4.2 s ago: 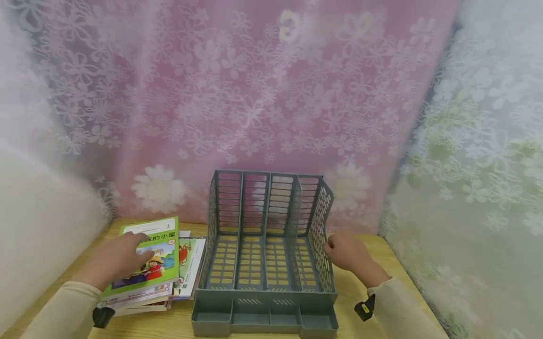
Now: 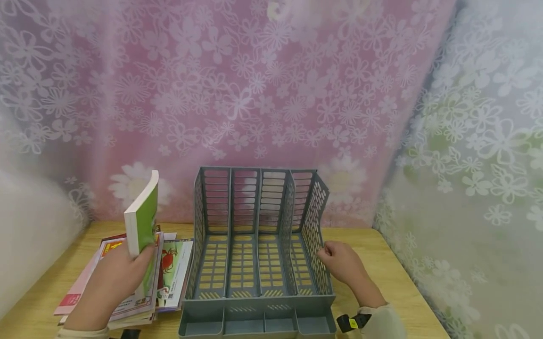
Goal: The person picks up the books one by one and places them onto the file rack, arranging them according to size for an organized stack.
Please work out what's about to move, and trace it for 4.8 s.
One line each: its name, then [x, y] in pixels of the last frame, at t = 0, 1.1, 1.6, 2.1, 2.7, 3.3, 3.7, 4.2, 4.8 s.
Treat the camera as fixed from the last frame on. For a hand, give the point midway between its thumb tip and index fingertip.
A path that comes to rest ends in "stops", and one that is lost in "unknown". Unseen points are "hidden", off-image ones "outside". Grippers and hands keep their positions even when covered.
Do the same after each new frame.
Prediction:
green paperback book: [144, 226] [141, 224] [125, 213] [153, 215] [193, 231] [211, 247] [213, 245] [214, 238] [222, 235]
left hand: [158, 240] [153, 238] [141, 229] [175, 227] [204, 238] [218, 261] [216, 263] [219, 253] [226, 257]

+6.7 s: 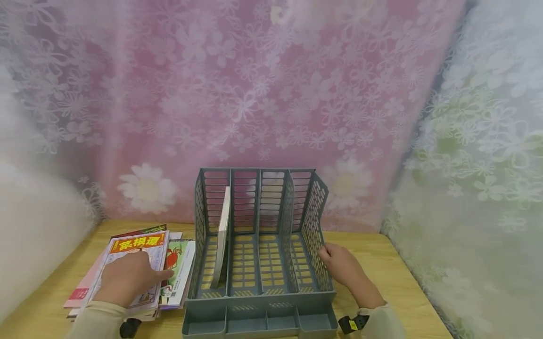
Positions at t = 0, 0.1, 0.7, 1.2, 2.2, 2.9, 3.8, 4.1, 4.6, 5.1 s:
lavender book with red title banner: [127, 271] [125, 274] [128, 278] [132, 271] [166, 258] [154, 215] [162, 234] [160, 236] [168, 242] [175, 237]
left hand: [168, 276] [166, 278] [165, 286] [161, 281] [180, 255] [148, 218] [157, 244] [159, 239] [175, 234] [178, 236]

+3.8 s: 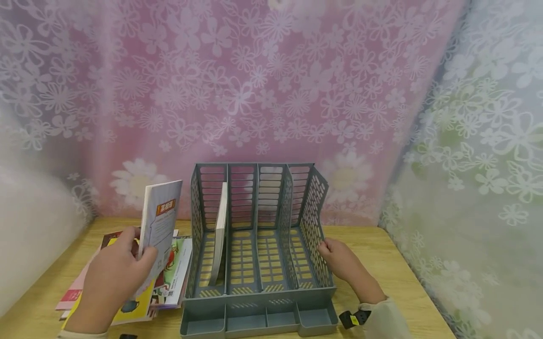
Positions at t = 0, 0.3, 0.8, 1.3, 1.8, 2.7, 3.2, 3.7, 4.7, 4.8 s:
lavender book with red title banner: [158, 234] [155, 236] [163, 242] [171, 237] [168, 237] [172, 236] [174, 236] [171, 236] [133, 204] [124, 207]
left hand: [152, 244] [155, 239] [171, 233] [174, 235] [176, 247] [182, 244] [184, 244] [183, 244] [149, 217] [147, 213]

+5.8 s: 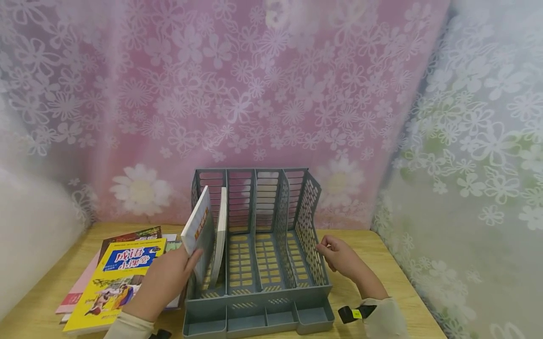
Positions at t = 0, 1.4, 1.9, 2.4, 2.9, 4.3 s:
lavender book with red title banner: [200, 237] [214, 245] stops
yellow paperback book: [119, 281] [119, 281] [119, 281] [119, 281] [120, 281] [169, 234]
left hand: [205, 248] [214, 263] [202, 262] [198, 262] [162, 281] [170, 239]

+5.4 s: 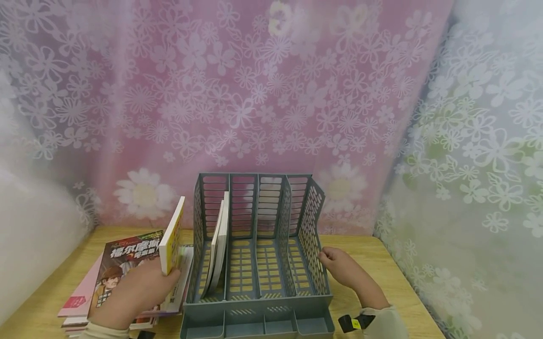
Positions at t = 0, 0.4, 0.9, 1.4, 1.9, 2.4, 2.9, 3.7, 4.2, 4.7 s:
yellow paperback book: [172, 245] [176, 245] [181, 245] [174, 246] [180, 232] [182, 222] [206, 240] [210, 248] [212, 253] [215, 255]
left hand: [186, 263] [188, 261] [195, 262] [183, 263] [192, 260] [204, 243] [220, 277] [218, 285] [222, 278] [223, 275]

